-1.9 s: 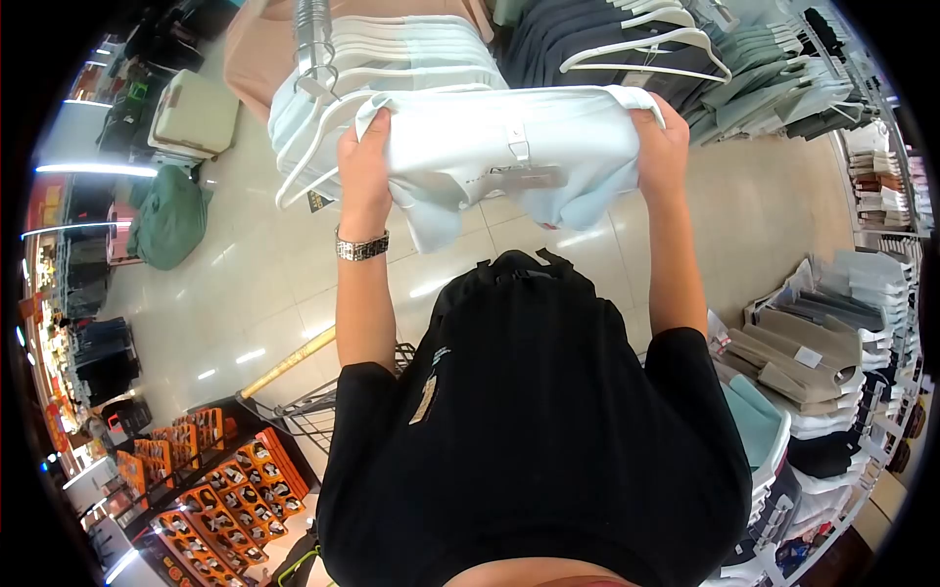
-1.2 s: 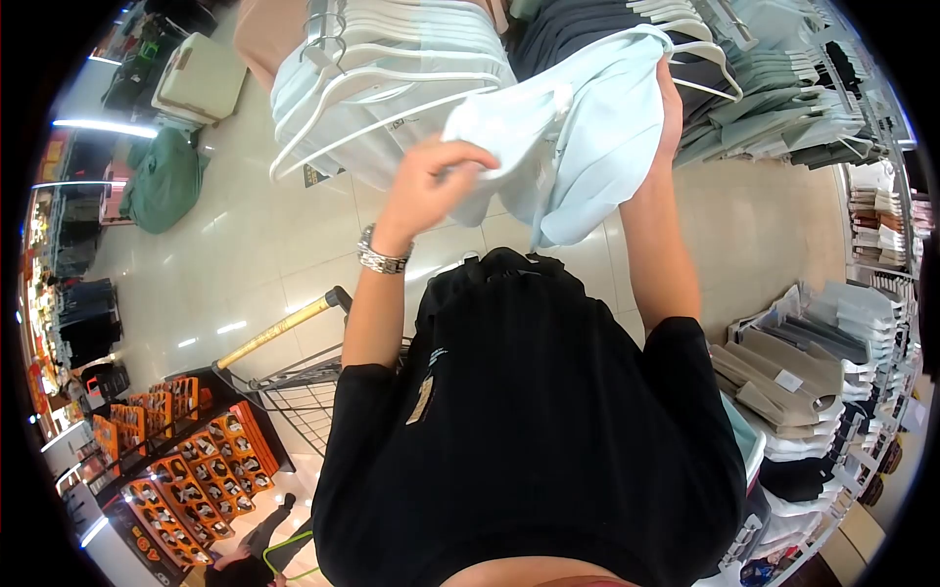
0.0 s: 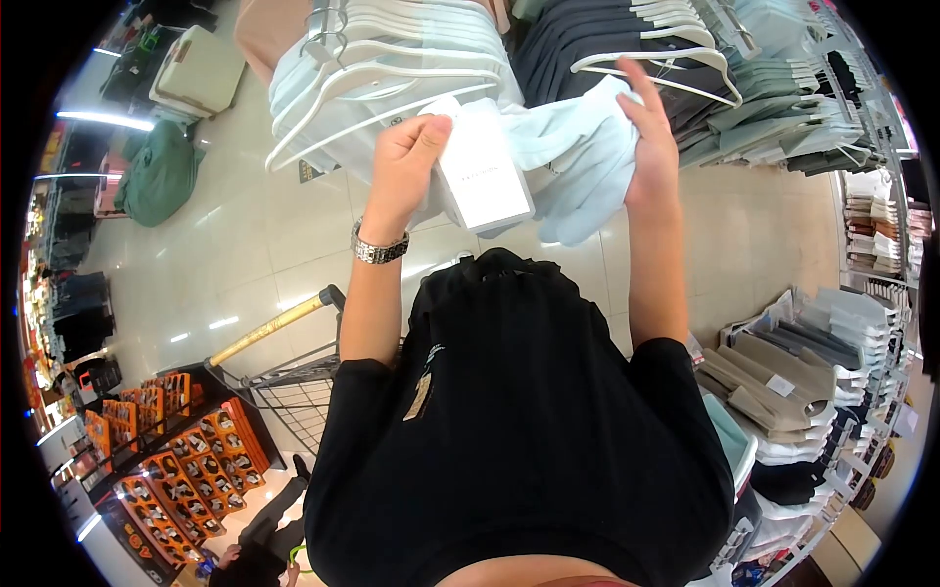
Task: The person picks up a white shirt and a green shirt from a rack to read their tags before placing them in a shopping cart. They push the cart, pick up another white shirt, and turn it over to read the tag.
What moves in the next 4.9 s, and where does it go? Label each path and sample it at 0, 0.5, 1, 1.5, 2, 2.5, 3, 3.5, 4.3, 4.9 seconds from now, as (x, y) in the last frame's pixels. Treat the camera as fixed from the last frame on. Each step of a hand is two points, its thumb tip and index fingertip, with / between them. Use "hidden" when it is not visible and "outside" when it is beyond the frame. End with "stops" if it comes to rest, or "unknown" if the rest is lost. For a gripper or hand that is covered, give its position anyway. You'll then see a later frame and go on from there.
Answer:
pale blue-white T-shirt with logo: (558, 158) (495, 175) (494, 188) (540, 178) (556, 167) (497, 181) (510, 183) (492, 171) (468, 183) (490, 178)
left hand: (443, 119)/(460, 131) (463, 131)/(485, 133) (460, 128)/(478, 134) (475, 189)/(465, 160) (490, 168)/(494, 159) (468, 133)/(506, 123) (469, 148)/(498, 136) (434, 146)/(474, 132) (389, 155)/(427, 140) (401, 154)/(425, 142)
right hand: (630, 98)/(618, 69) (542, 124)/(525, 142) (529, 134)/(507, 141) (609, 104)/(564, 82) (624, 122)/(613, 65) (524, 173)/(501, 172) (580, 149)/(561, 139) (594, 146)/(563, 143) (560, 140)/(517, 127) (587, 137)/(562, 118)

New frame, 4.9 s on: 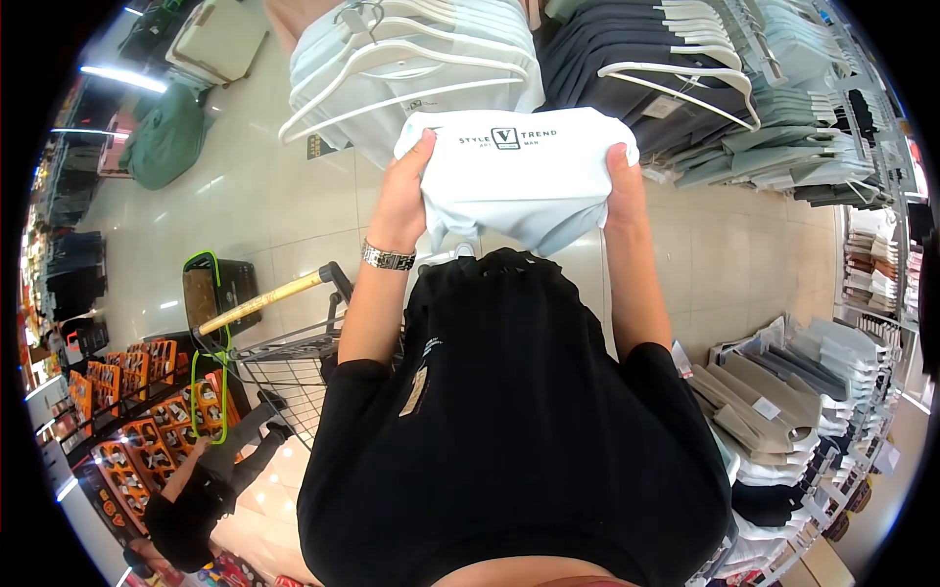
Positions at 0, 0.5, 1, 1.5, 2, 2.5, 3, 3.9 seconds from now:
pale blue-white T-shirt with logo: (514, 169) (511, 168) (535, 145) (556, 113) (527, 133) (492, 147) (520, 150) (534, 145)
left hand: (428, 133)/(452, 125) (404, 140)/(440, 127) (419, 122)/(442, 109) (546, 165)/(536, 112) (494, 118)/(512, 96) (470, 114)/(481, 98) (538, 168)/(537, 142) (555, 160)/(563, 144)
right hand: (615, 140)/(591, 119) (624, 136)/(598, 118) (661, 94)/(641, 94) (589, 74)/(568, 96) (691, 108)/(656, 84) (546, 177)/(532, 184) (566, 133)/(549, 149) (612, 127)/(583, 134)

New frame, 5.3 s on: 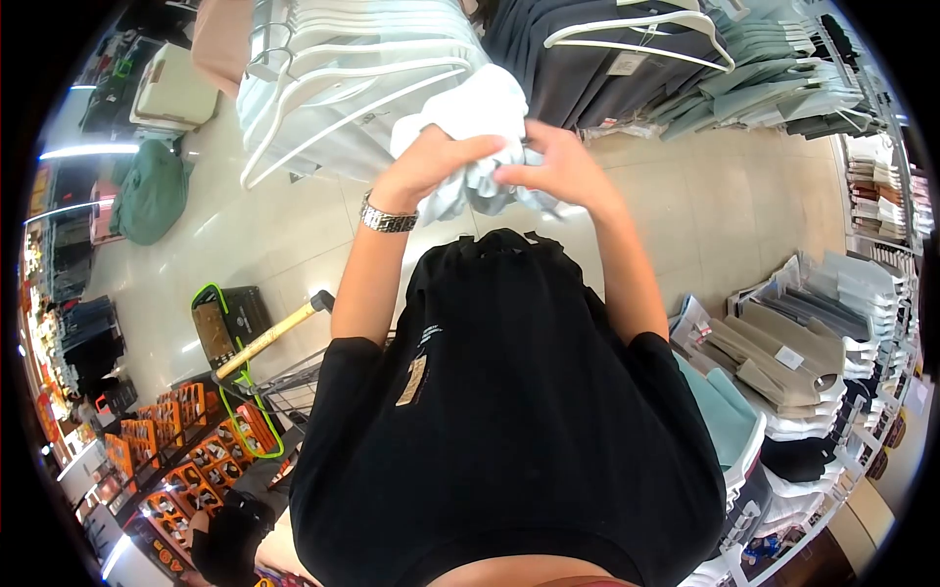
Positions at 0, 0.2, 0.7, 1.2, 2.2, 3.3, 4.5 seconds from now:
pale blue-white T-shirt with logo: (477, 125) (500, 145) (478, 156) (519, 149) (530, 154) (573, 150) (531, 147)
left hand: (497, 137)/(502, 118) (495, 150)/(499, 115) (384, 109)/(434, 96) (473, 76)/(532, 91) (426, 159)/(442, 160) (431, 212)/(442, 194) (380, 84)/(404, 85)
right hand: (503, 169)/(502, 135) (537, 128)/(525, 133) (572, 147)/(564, 138) (486, 163)/(489, 121) (636, 95)/(606, 78) (648, 110)/(620, 83) (677, 110)/(660, 89)

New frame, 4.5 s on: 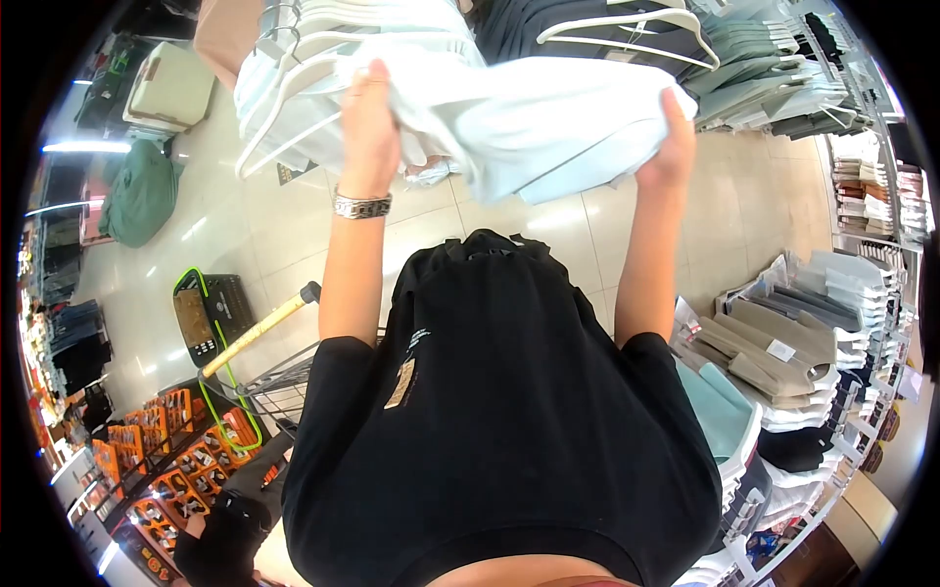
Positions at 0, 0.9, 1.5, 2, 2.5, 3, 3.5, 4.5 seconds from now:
pale blue-white T-shirt with logo: (529, 125) (474, 139) (475, 94) (438, 86) (475, 109) (407, 108) (500, 181) (518, 169)
left hand: (386, 61)/(408, 64) (316, 79)/(354, 55) outside outside (271, 65)/(301, 60) (458, 130)/(454, 145) (594, 275)/(582, 266) (455, 106)/(498, 101)
right hand: (666, 92)/(650, 75) (620, 127)/(610, 117) (579, 121)/(593, 104) (562, 113)/(551, 111) (687, 87)/(664, 68) (553, 127)/(529, 143) (495, 108)/(482, 114) (581, 162)/(571, 152)

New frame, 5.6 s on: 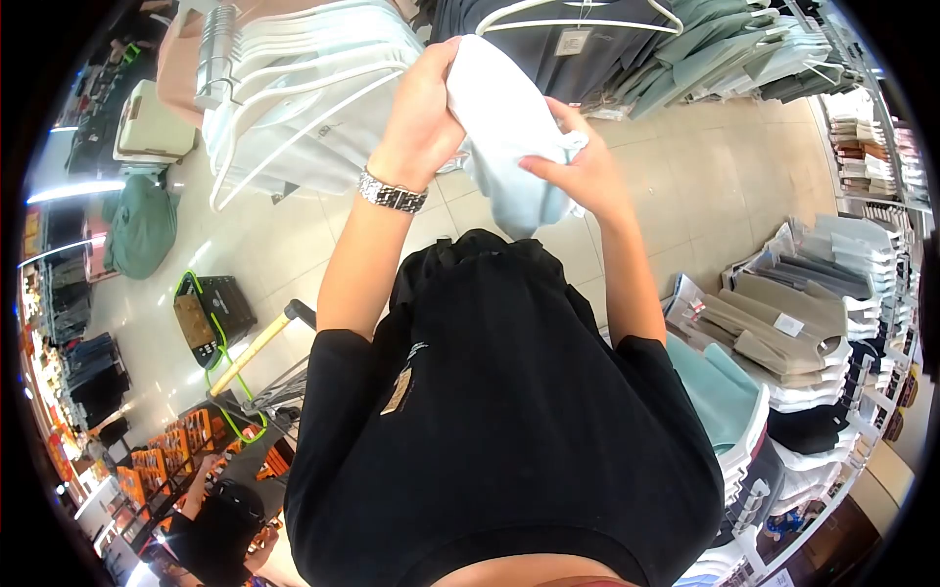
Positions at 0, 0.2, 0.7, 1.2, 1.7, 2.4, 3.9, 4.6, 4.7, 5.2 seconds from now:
pale blue-white T-shirt with logo: (510, 132) (481, 138) (328, 151) (134, 315) (203, 477) (337, 468) (419, 337) stops
wire shopping cart with yellow handle: (279, 399) (279, 399) (279, 399) (279, 399) (279, 399) (330, 419) (354, 432) (446, 391) (462, 372) (559, 266)
left hand: (453, 44)/(483, 44) (419, 45)/(452, 36) (167, 195)/(178, 175) (129, 303)/(112, 301) (186, 487)/(172, 503) (322, 493)/(318, 481) (362, 320)/(350, 328) (527, 294)/(500, 297) (553, 279)/(525, 283) (578, 216)/(551, 229)
right hand: (527, 160)/(536, 113) (508, 183)/(511, 172) (458, 32)/(458, 19) unknown

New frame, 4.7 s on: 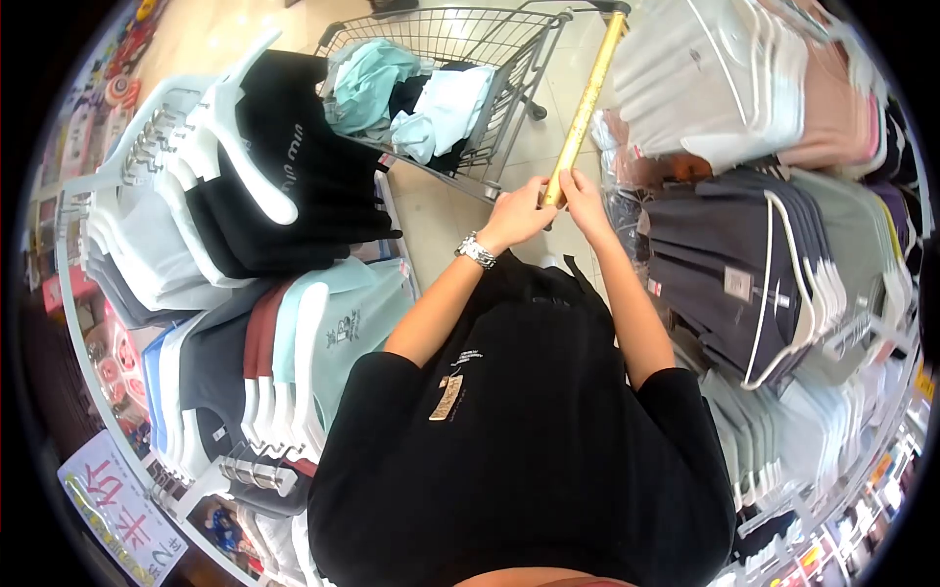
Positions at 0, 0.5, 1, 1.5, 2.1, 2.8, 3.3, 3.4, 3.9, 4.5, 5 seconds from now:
wire shopping cart with yellow handle: (470, 95) (581, 194) (613, 288) (607, 401) (634, 466) (678, 536) (680, 561) stops
sage green T-shirt: hidden (697, 426) (697, 426) (697, 426) (697, 426) (705, 441) (699, 444) (699, 444) (671, 422) (654, 445) (665, 483)
left hand: (553, 207)/(545, 182) (604, 249)/(596, 219) (595, 304)/(588, 282) (561, 391)/(562, 374) (616, 411)/(612, 390) (678, 459)/(681, 454) (730, 493)/(738, 488) (731, 492)/(738, 487) (708, 463)/(711, 458) (677, 453)/(678, 453) (675, 512)/(676, 504)
right hand: (562, 172)/(553, 178) (640, 346)/(634, 346) (573, 464)/(569, 464) (562, 500)/(557, 497) (610, 503)/(607, 499) (716, 512)/(722, 511) (712, 507)/(718, 507) (714, 509)/(717, 505) (693, 486)/(688, 475) (692, 513)/(691, 504) (700, 538)/(701, 533)

